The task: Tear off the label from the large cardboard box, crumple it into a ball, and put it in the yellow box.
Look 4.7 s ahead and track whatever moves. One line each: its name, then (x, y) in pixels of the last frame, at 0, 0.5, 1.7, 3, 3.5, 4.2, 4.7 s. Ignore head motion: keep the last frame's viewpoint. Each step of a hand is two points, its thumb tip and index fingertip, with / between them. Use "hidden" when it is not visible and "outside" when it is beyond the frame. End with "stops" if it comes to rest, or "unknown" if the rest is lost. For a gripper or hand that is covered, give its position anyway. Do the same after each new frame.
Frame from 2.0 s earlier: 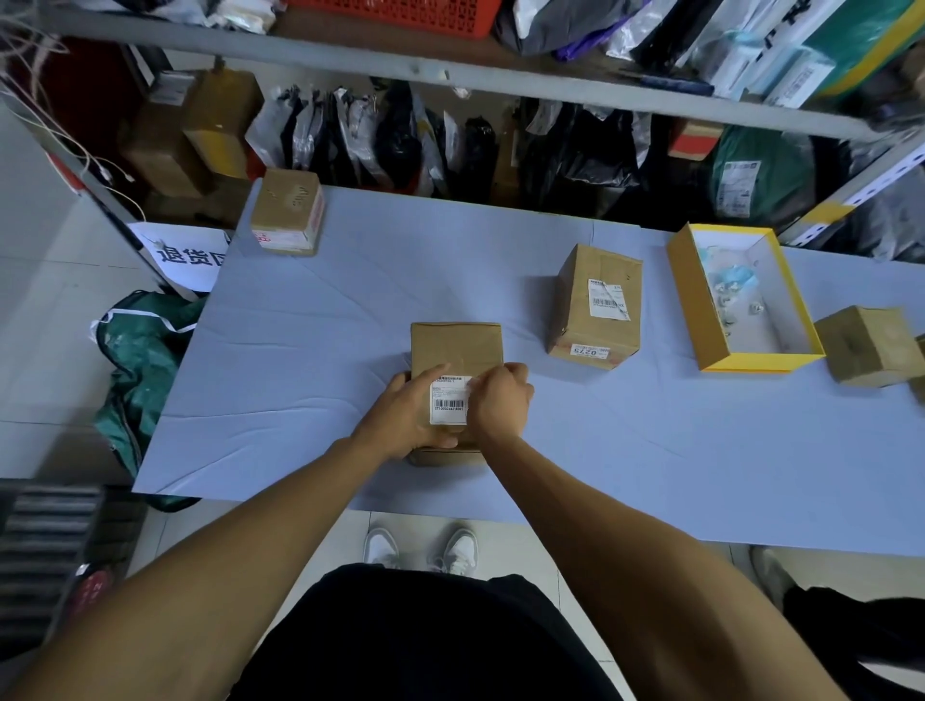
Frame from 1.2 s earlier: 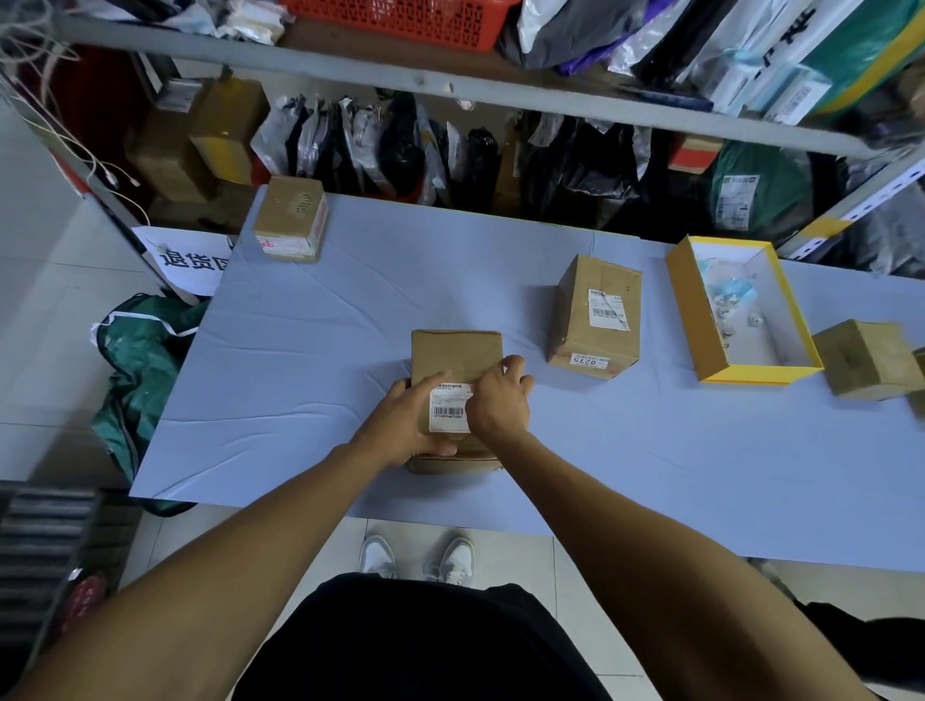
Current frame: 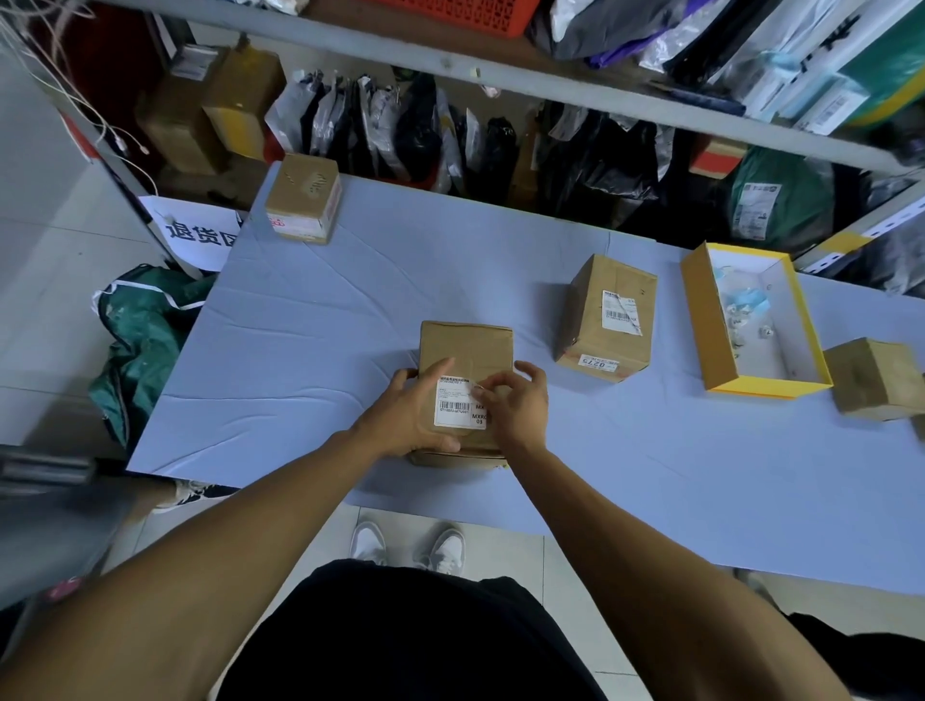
white barcode label: (461, 403) (461, 403) (461, 403) (461, 404) (466, 400) (446, 323) (452, 319)
left hand: (461, 446)/(448, 357) (461, 448)/(448, 355) (461, 448)/(449, 357) (461, 451)/(449, 356) (461, 449)/(449, 358) (445, 438)/(445, 352) (437, 420)/(397, 401)
right hand: (475, 387)/(480, 390) (476, 390)/(480, 391) (477, 391)/(485, 395) (478, 389)/(491, 396) (482, 381)/(492, 392) (464, 408)/(467, 335) (467, 425)/(468, 321)

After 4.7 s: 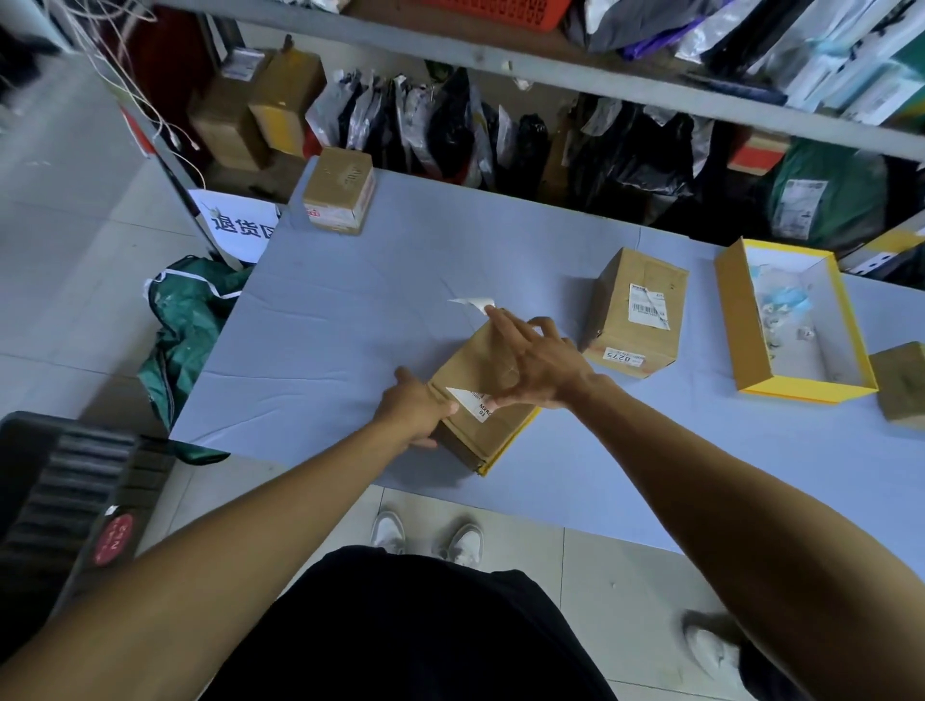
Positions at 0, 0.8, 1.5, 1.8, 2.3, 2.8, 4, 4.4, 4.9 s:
large brown cardboard box: (484, 396) (502, 404) (488, 411) stops
white barcode label: (476, 304) (516, 312) (507, 327) stops
left hand: (458, 404)/(420, 384) (445, 375)/(450, 338) (451, 384)/(466, 357) (452, 390)/(470, 366) (457, 393)/(465, 363) (456, 391)/(468, 364) (469, 369)/(473, 368) (464, 369)/(468, 375) (467, 371)/(463, 372)
right hand: (488, 409)/(491, 307) (498, 393)/(522, 315) (481, 431)/(514, 334) stops

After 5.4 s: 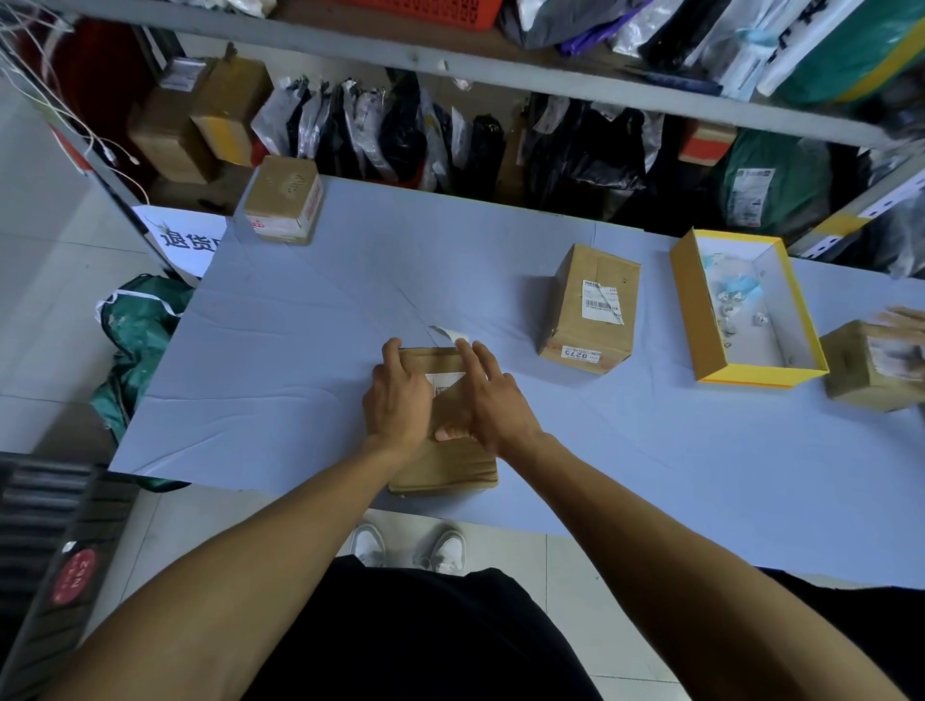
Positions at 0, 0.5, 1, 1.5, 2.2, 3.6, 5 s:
white barcode label: (449, 334) (452, 334) (451, 334) (448, 337) (453, 336) (456, 334) (477, 296)
left hand: (417, 382)/(398, 352) (409, 382)/(402, 367) (409, 382)/(405, 377) (417, 385)/(413, 379) (421, 388)/(420, 374) (420, 379)/(413, 377) (442, 393)/(388, 308)
right hand: (433, 439)/(462, 340) (432, 440)/(461, 341) (434, 440)/(463, 340) (432, 441)/(460, 342) (430, 440)/(462, 341) (429, 440)/(465, 339) (435, 402)/(483, 313)

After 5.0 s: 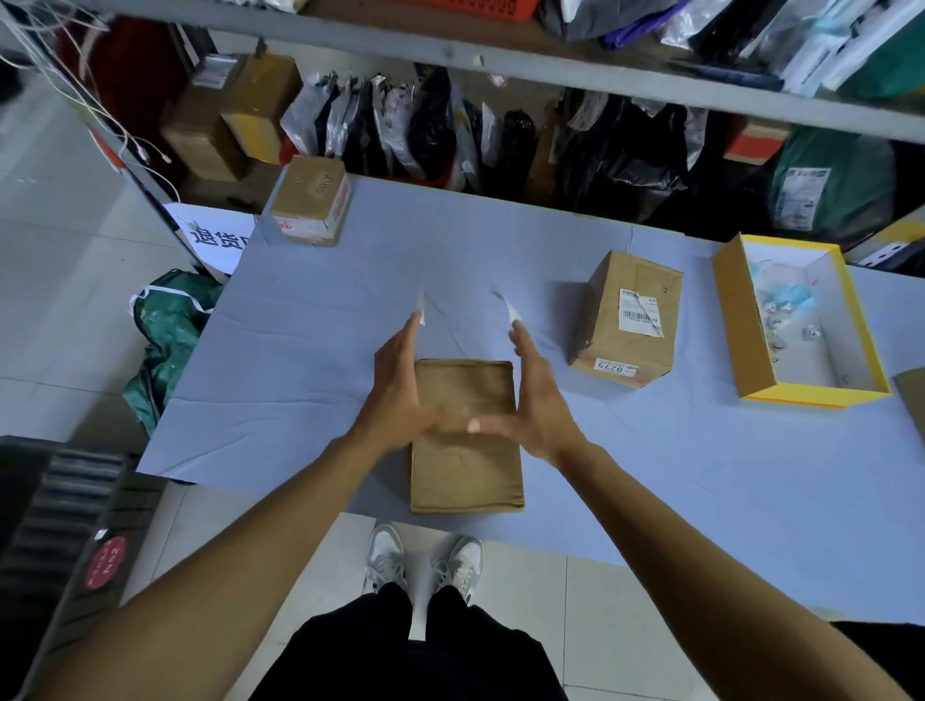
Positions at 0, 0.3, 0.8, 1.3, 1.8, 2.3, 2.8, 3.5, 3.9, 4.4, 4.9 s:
white barcode label: (510, 308) (473, 345) (494, 291) (473, 312) (477, 279) (471, 253) (498, 247) (846, 388) (862, 366) (878, 299) (883, 299)
left hand: (471, 410)/(417, 318) (471, 458)/(431, 336) (447, 347)/(427, 299) (466, 297)/(462, 279) (466, 277)/(463, 273) (457, 240)/(464, 244) (496, 272)/(495, 249) (827, 407)/(814, 415) (852, 338)/(839, 384) (861, 300)/(865, 306) (878, 290)/(889, 290)
right hand: (464, 420)/(516, 325) (457, 455)/(491, 346) (487, 342)/(506, 293) (492, 281)/(491, 280) (485, 267)/(481, 259) (466, 269)/(479, 248) (501, 228)/(511, 231) (848, 387)/(842, 392) (860, 370)/(852, 374) (886, 313)/(888, 301) (881, 301)/(891, 311)

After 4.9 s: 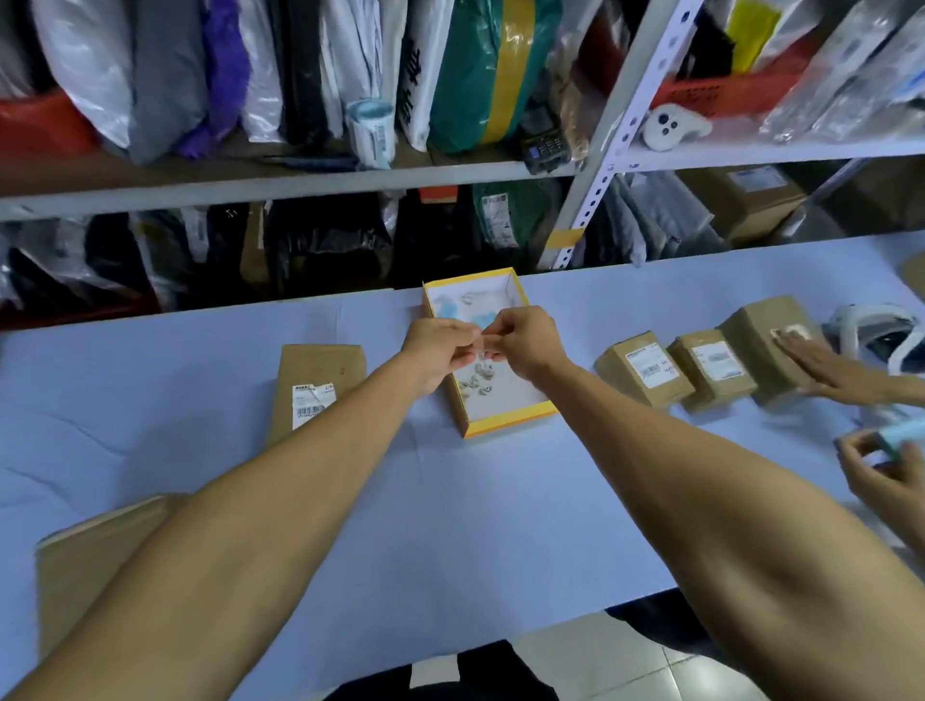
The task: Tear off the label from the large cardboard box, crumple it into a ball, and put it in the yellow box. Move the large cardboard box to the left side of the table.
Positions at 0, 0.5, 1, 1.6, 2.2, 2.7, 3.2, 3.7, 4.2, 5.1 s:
large brown cardboard box: (94, 571) (94, 571) (94, 571) (94, 571) (94, 571) (94, 571) (140, 584) (95, 521) (39, 374) (38, 369)
white barcode label: (481, 343) (501, 318) (508, 326) hidden hidden hidden hidden hidden hidden hidden
left hand: (477, 334)/(480, 335) (495, 320)/(501, 320) (506, 332)/(503, 328) (500, 322)/(492, 323) (518, 366)/(482, 295) (335, 488)/(280, 401) outside (62, 652)/outside outside (40, 432)/(6, 347)
right hand: (479, 345)/(494, 350) (503, 317)/(501, 318) (520, 332)/(513, 330) (538, 323)/(525, 313) (530, 334)/(529, 320) (345, 449)/(338, 409) outside/(115, 582) (102, 625)/(64, 534) outside (80, 423)/(93, 343)

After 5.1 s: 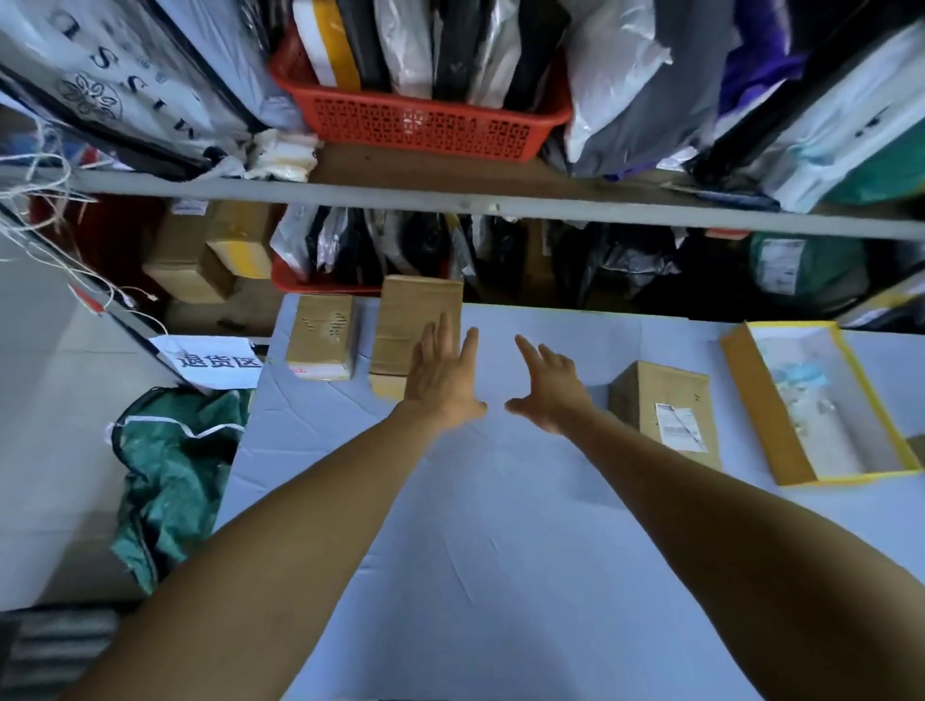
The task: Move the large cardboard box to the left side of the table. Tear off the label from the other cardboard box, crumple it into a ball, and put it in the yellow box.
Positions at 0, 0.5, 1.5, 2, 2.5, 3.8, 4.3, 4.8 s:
smaller cardboard box with two white labels: (666, 416) (671, 422) (569, 595) stops
left hand: (486, 404)/(470, 324) (676, 501)/(663, 402) (584, 695)/(551, 582) (576, 691)/(548, 584) (579, 689)/(549, 584) (585, 689)/(553, 587) stops
right hand: (507, 401)/(522, 332) (681, 483)/(709, 403) (583, 690)/(599, 581) (609, 604)/(587, 579) (612, 597)/(585, 584) (604, 573)/(588, 565) (594, 571)/(586, 566) (595, 580)/(588, 563)

